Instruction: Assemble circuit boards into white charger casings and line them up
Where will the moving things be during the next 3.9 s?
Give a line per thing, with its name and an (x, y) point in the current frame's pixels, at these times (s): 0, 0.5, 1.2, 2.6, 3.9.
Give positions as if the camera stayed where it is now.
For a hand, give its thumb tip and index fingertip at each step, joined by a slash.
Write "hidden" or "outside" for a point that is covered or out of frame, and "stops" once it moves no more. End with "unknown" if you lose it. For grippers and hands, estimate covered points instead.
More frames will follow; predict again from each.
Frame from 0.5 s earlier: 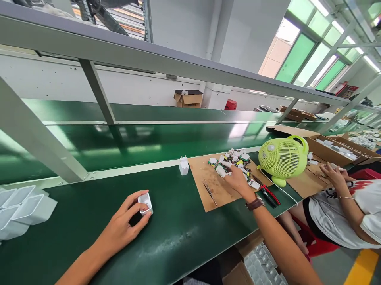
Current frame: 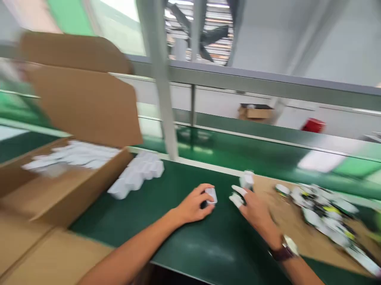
circuit board with white cap: (261, 207) (230, 214) (229, 203) (226, 198) (226, 199)
left hand: (212, 207)/(213, 204) (214, 215)/(214, 195) (211, 204)/(210, 181) (214, 206)/(218, 184) (217, 208)/(220, 185)
right hand: (236, 199)/(231, 191) (234, 222)/(227, 201) (236, 211)/(230, 191) (232, 208)/(229, 188) (230, 208)/(228, 188)

